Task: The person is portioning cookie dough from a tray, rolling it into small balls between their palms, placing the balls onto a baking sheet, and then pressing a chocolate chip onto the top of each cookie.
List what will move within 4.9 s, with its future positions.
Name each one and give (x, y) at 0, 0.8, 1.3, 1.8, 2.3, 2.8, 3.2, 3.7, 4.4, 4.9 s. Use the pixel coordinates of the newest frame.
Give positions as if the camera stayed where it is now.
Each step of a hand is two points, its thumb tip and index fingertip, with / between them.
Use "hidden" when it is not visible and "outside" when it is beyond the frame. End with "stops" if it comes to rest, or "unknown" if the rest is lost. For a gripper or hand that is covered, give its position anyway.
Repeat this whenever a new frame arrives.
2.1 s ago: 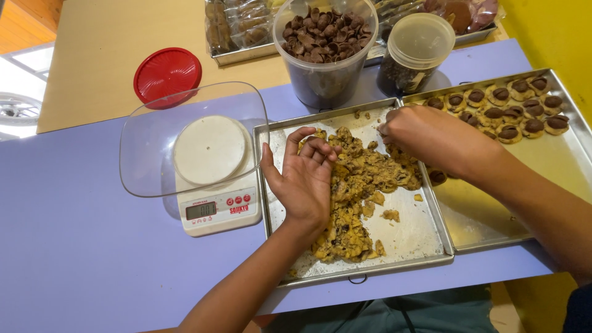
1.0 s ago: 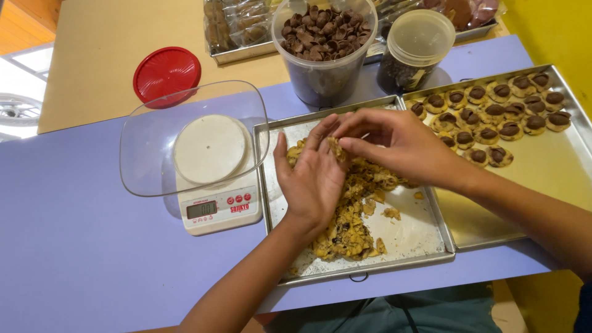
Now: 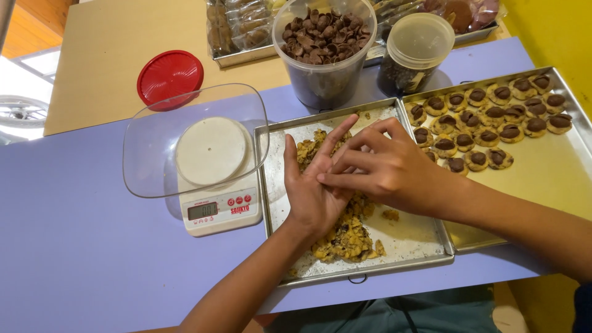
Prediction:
small cookie dough ball: hidden hidden (315, 172) (315, 171) (315, 174) (319, 174) (320, 174) (322, 180) (327, 180) (331, 181)
tiny cookie dough crumb: hidden hidden hidden hidden hidden (361, 126) (342, 133) hidden hidden hidden
left hand: (290, 134)/(356, 115) (296, 133)/(309, 121) (285, 131)/(310, 124) (283, 133)/(313, 125) (274, 133)/(319, 123) (281, 132)/(324, 125) (296, 136)/(325, 128) (302, 135)/(335, 130) (311, 132)/(347, 128) (306, 135)/(354, 119)
right hand: (337, 182)/(323, 176) (367, 130)/(351, 116) (365, 133)/(355, 135) (353, 137)/(354, 129) (361, 137)/(368, 134) (359, 126)/(361, 124) (351, 139)/(345, 127) (332, 186)/(317, 176) (331, 179)/(325, 173) (341, 210)/(332, 175)

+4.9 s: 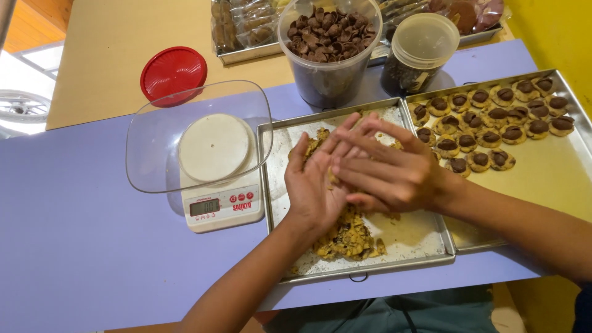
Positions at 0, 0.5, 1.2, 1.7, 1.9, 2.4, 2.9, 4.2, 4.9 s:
small cookie dough ball: (333, 176) hidden hidden (333, 159) (335, 160) (341, 163) (346, 165) (339, 159) hidden
left hand: (309, 130)/(357, 116) (320, 137)/(362, 119) (320, 136)/(356, 117) (326, 138)/(360, 121) (320, 137)/(359, 116) (330, 142)/(366, 119) (331, 143)/(369, 124) (324, 139)/(362, 119) (315, 136)/(352, 114)
right hand: (343, 204)/(334, 171) (334, 250)/(314, 188) (348, 242)/(322, 195) (346, 201)/(326, 141) (363, 219)/(336, 177) (341, 227)/(315, 187) (375, 199)/(346, 160) (352, 185)/(337, 148) (322, 250)/(276, 174)

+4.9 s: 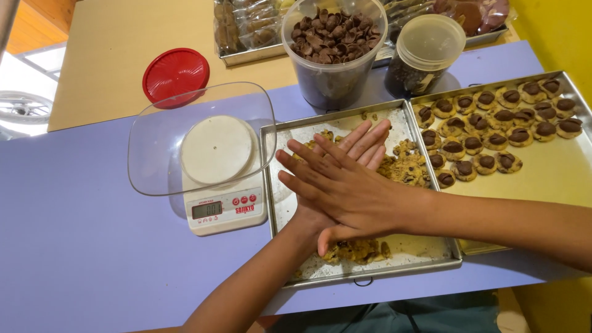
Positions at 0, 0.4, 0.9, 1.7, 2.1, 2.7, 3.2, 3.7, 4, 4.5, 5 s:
small cookie dough ball: hidden hidden (337, 183) (339, 185) (339, 185) (337, 186) (337, 184) (336, 183) (335, 182) (333, 182) (287, 155)
left hand: (316, 138)/(353, 117) (311, 143)/(343, 118) (288, 129)/(361, 113) (291, 133)/(356, 117) (292, 133)/(357, 117) (290, 135)/(358, 117) (289, 134)/(353, 117) (291, 135)/(357, 113) (290, 141)/(354, 112) (281, 135)/(345, 115) (289, 133)/(348, 115)
right hand: (323, 256)/(276, 178) (331, 260)/(279, 179) (376, 175)/(311, 114) (360, 200)/(333, 168) (361, 209)/(328, 176) (362, 215)/(328, 181) (364, 219)/(325, 173) (338, 263)/(295, 179) (331, 259)/(285, 183) (341, 186)/(328, 164) (294, 158)/(280, 133)

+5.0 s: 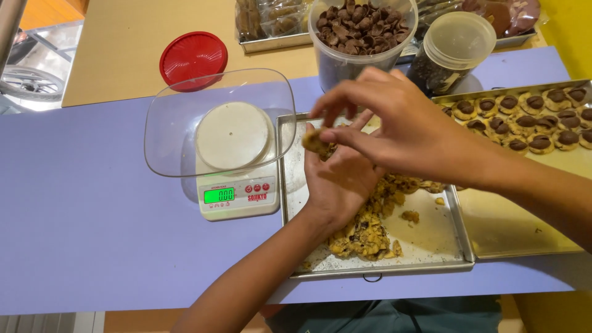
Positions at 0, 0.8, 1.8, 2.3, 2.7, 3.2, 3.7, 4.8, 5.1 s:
small cookie dough ball: (316, 142) (230, 137) (230, 135) (230, 135) (231, 136) (464, 59) (566, 159) (555, 167) (555, 167)
left hand: (317, 121)/(376, 108) (310, 131)/(358, 114) (312, 127)/(366, 113) (312, 128)/(362, 117) (311, 129)/(358, 119) (321, 127)/(382, 114) stops
right hand: (325, 145)/(312, 120) (230, 133)/(225, 130) (231, 130)/(222, 121) (234, 132)/(225, 124) (237, 134)/(230, 128) (469, 57)/(451, 28) (569, 155)/(580, 146) (495, 71)/(494, 39) (379, 19)/(375, 16)

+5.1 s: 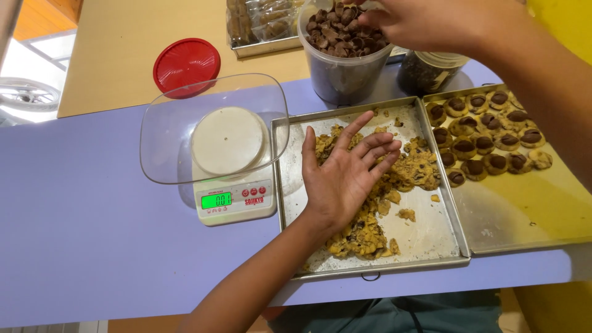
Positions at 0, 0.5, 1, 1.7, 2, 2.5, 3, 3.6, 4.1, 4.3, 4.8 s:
brown chocolate chip: hidden hidden hidden hidden hidden (393, 11) (543, 154) (561, 162) (539, 159) stops
right hand: (364, 22)/(361, 19) (368, 30)/(358, 30) (361, 31)/(357, 27) (357, 22)/(354, 22) (358, 23)/(356, 19) (399, 13)/(394, 14) (551, 155)/(544, 150) (550, 159)/(548, 158) (538, 160)/(537, 157) (553, 145)/(552, 133) (542, 146)/(543, 138)

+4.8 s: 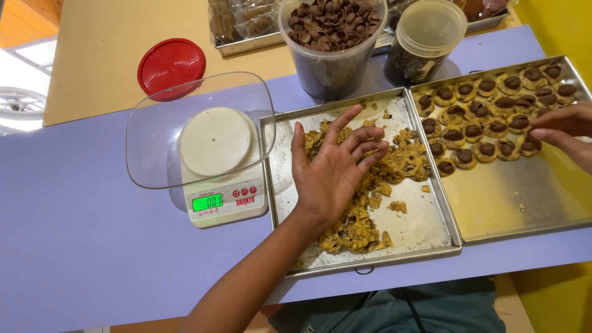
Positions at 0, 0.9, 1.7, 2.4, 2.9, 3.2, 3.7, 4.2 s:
small lump of cookie dough: hidden hidden hidden hidden hidden hidden (381, 133) (340, 157)
left hand: (299, 126)/(361, 109) (299, 126)/(360, 109) (304, 125)/(363, 109) (293, 130)/(340, 112) (287, 132)/(333, 114) (286, 130)/(332, 114) (290, 130)/(336, 114) (295, 130)/(341, 107)
right hand: (533, 131)/(534, 123) (531, 148)/(528, 132) (556, 150)/(535, 129) (429, 73)/(441, 1) (391, 149)/(376, 123) (382, 142)/(370, 134) (383, 136)/(375, 130) (349, 162)/(353, 153)

